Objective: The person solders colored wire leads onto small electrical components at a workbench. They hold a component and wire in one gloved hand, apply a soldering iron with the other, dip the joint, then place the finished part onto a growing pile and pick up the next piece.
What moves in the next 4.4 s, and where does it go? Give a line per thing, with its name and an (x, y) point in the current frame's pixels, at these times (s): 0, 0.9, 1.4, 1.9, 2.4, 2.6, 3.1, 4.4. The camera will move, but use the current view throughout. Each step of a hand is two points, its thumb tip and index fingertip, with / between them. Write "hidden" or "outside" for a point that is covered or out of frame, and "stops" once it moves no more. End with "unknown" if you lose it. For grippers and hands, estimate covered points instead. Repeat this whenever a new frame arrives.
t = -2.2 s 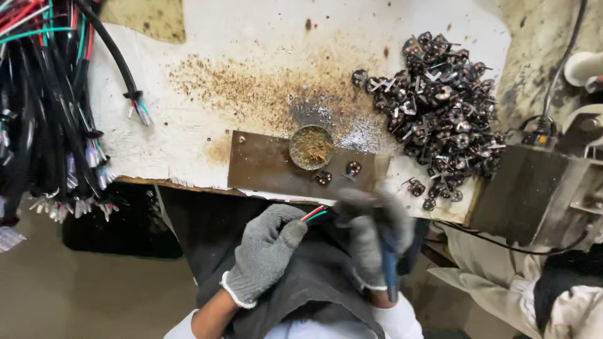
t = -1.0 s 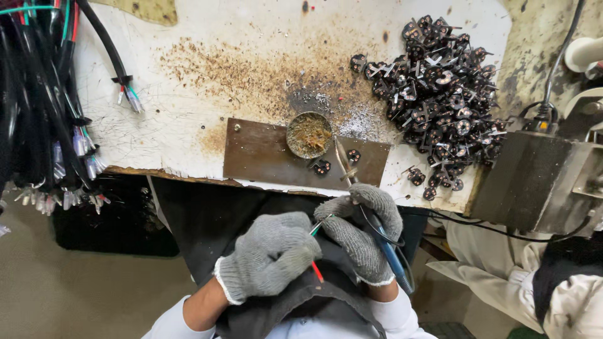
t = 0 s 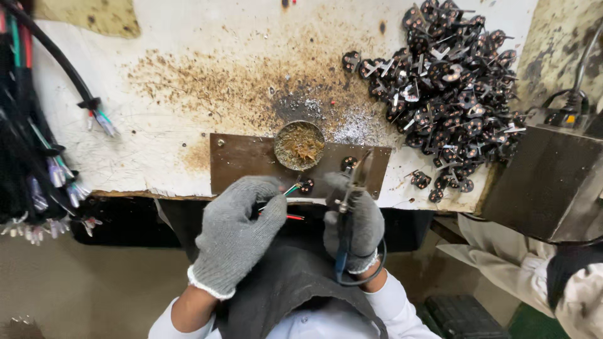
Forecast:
blue-handled soldering iron: (348, 212) (365, 246) (373, 240) (371, 237) (368, 238) (373, 236) (378, 229) (373, 198)
black cable with colored leads: (269, 203) (291, 203) (289, 207) (290, 205) (289, 207) (288, 207) (288, 205) (293, 199)
left hand: (286, 200)/(281, 193) (301, 206)/(295, 193) (303, 206)/(296, 193) stops
right hand: (324, 204)/(334, 187) (343, 238)/(347, 218) (347, 238)/(354, 215) (347, 236)/(353, 213) (341, 235)/(346, 213) (342, 232)/(346, 213) (350, 220)/(355, 202) (334, 195)/(366, 169)

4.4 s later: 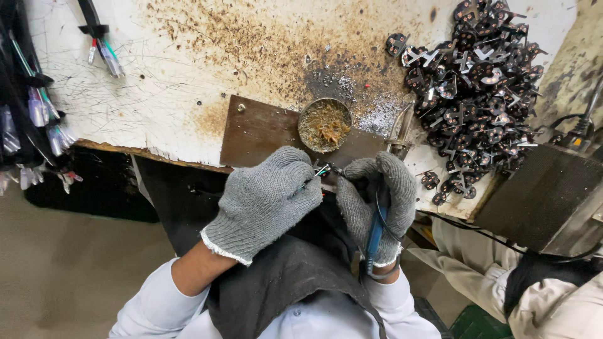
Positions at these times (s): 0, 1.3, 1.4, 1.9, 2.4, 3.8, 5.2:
blue-handled soldering iron: (384, 193) (444, 241) (396, 206) (380, 215) (368, 222) (363, 186) (344, 192)
black cable with colored leads: (305, 183) (294, 189) (295, 192) (306, 205) (309, 223) (271, 162) (292, 172)
small round black component: (322, 169) (319, 170) (318, 174) (323, 191) (324, 210) hidden (326, 173)
left hand: (317, 189)/(308, 178) (316, 189)/(304, 173) (313, 202)/(305, 183) (317, 220)/(313, 204) (317, 226)/(318, 215) (298, 159)/(286, 157) (311, 160)/(302, 161)
right hand: (342, 185)/(385, 162) (410, 208)/(403, 206) (383, 189)/(389, 191) (340, 209)/(377, 188) (328, 229)/(363, 194) (343, 165)/(357, 154) (305, 178)/(327, 169)

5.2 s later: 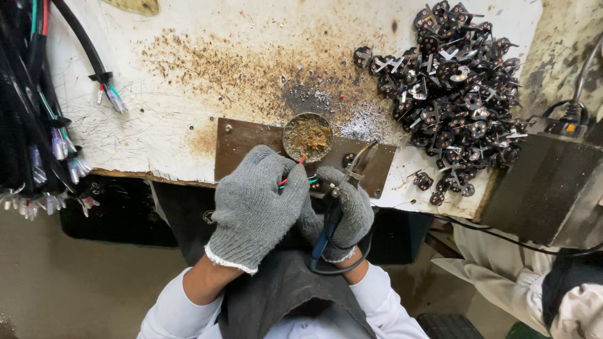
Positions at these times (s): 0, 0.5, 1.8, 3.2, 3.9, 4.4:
blue-handled soldering iron: (338, 200) (321, 210) (369, 230) (377, 232) (345, 241) (388, 220)
black cable with colored leads: (283, 184) (282, 186) (293, 190) (296, 188) stops
small round black component: (318, 183) (303, 190) (304, 182) (307, 182) (306, 180) (304, 178)
left hand: (299, 171)/(292, 172) (288, 185)/(289, 184) (303, 193)/(291, 186) (305, 192)/(294, 185) (307, 190)/(294, 189) (300, 184)/(291, 183)
right hand: (300, 190)/(320, 179) (304, 199)/(311, 188) (345, 218)/(347, 203) (349, 227)/(354, 206) (328, 237)/(336, 214) (359, 214)/(351, 205)

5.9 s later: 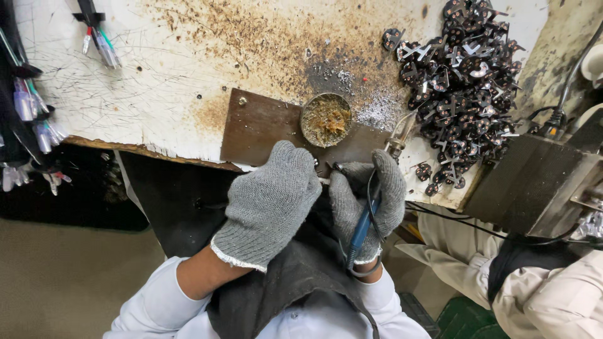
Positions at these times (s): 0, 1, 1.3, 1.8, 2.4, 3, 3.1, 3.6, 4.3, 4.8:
blue-handled soldering iron: (375, 193) (360, 195) (375, 197) (348, 192) (367, 197) (401, 206) (362, 241) (371, 213) (368, 223) (365, 221)
black cable with colored leads: (307, 171) (306, 169) (296, 174) (335, 170) hidden hidden hidden hidden hidden hidden
black cable with colored leads: (87, 8) (87, 8) (87, 8) (87, 8) outside (306, 214) (296, 225) (297, 211) (296, 217) (293, 234)
left hand: (316, 181)/(305, 172) (312, 175)/(300, 171) (302, 171)/(293, 167) (291, 208)/(304, 147) outside (264, 220)/(280, 199) (296, 239)/(300, 213) (302, 217)/(304, 206) (307, 216)/(309, 209) (307, 242)/(303, 205)
right hand: (341, 178)/(382, 157) (332, 190)/(335, 176) (349, 174)/(376, 155) (334, 166)/(358, 139) (354, 169)/(370, 149) (364, 198)/(380, 178) (329, 210)/(346, 191) (328, 217)/(366, 188) (324, 218)/(366, 194) (320, 226)/(358, 193)

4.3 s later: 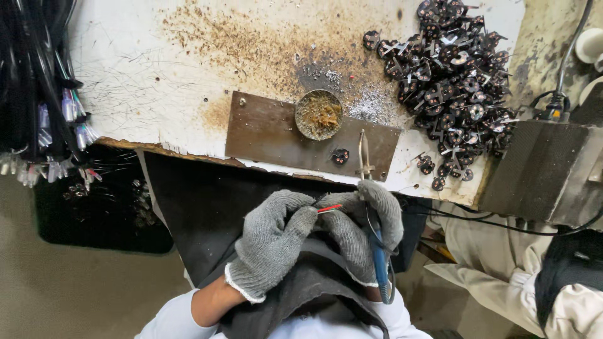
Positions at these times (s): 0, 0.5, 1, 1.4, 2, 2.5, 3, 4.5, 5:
blue-handled soldering iron: (373, 218) (372, 218) (379, 222) (379, 207) (355, 189) (392, 219) (380, 222) (386, 220) (363, 215)
black cable with colored leads: (301, 215) (300, 232) (291, 229) (300, 217) (284, 192) (285, 195) (292, 194) (294, 196) (289, 187)
small round black component: (340, 156) (340, 156) (340, 156) (340, 156) (331, 161) (312, 158) stops
left hand: (312, 213)/(314, 207) (312, 236)/(308, 204) (319, 234)/(308, 221) (317, 207)/(314, 202) (311, 167)/(304, 165) (307, 179)/(302, 171) (310, 182)/(302, 170) (311, 183)/(301, 173) (308, 174)/(298, 165)
right hand: (331, 217)/(369, 188) (328, 226)/(363, 190) (333, 223)/(374, 193) (347, 185)/(390, 172) (336, 165)/(340, 158) (358, 196)/(357, 193) (350, 213)/(351, 197) (358, 205)/(358, 199) (335, 207)/(341, 185)

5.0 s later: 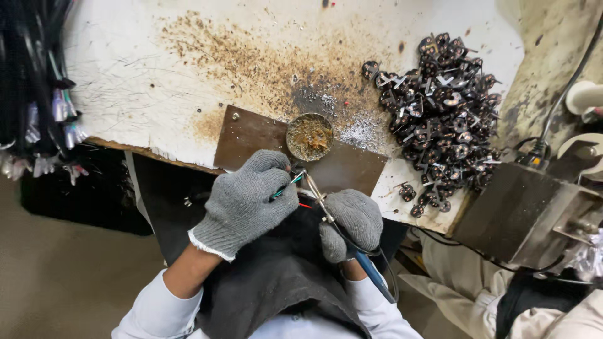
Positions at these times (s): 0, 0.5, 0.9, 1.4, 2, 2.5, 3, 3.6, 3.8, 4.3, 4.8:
blue-handled soldering iron: (343, 234) (356, 229) (375, 221) (391, 230) (401, 222) (384, 234) (356, 231) (362, 207) (355, 205) (332, 213) (326, 212)
black cable with colored leads: (275, 196) (276, 195) (282, 194) (283, 193) (283, 195) (284, 215) (296, 221) (271, 174) (270, 171) (273, 191) (280, 187)
small round black component: (297, 172) (297, 169) (301, 173) (300, 172) (299, 173) (304, 192) (313, 202) (300, 174) (303, 180) (309, 194) (303, 187)
left hand: (294, 189)/(286, 179) (292, 187)/(287, 181) (297, 189)/(290, 181) (297, 188)/(290, 183) (296, 191)/(286, 186) (296, 225)/(294, 210) (307, 236)/(307, 221) (291, 173)/(276, 173) (299, 174)/(281, 174) (289, 192)/(282, 189) (292, 188)/(292, 185)
right hand: (317, 223)/(326, 201) (327, 214)/(328, 201) (354, 211)/(348, 201) (371, 198)/(383, 204) (389, 220)/(418, 207) (348, 219)/(389, 205) (317, 229)/(352, 209) (335, 189)/(367, 177) (331, 189)/(355, 180) (291, 203)/(315, 199) (299, 197)/(325, 196)

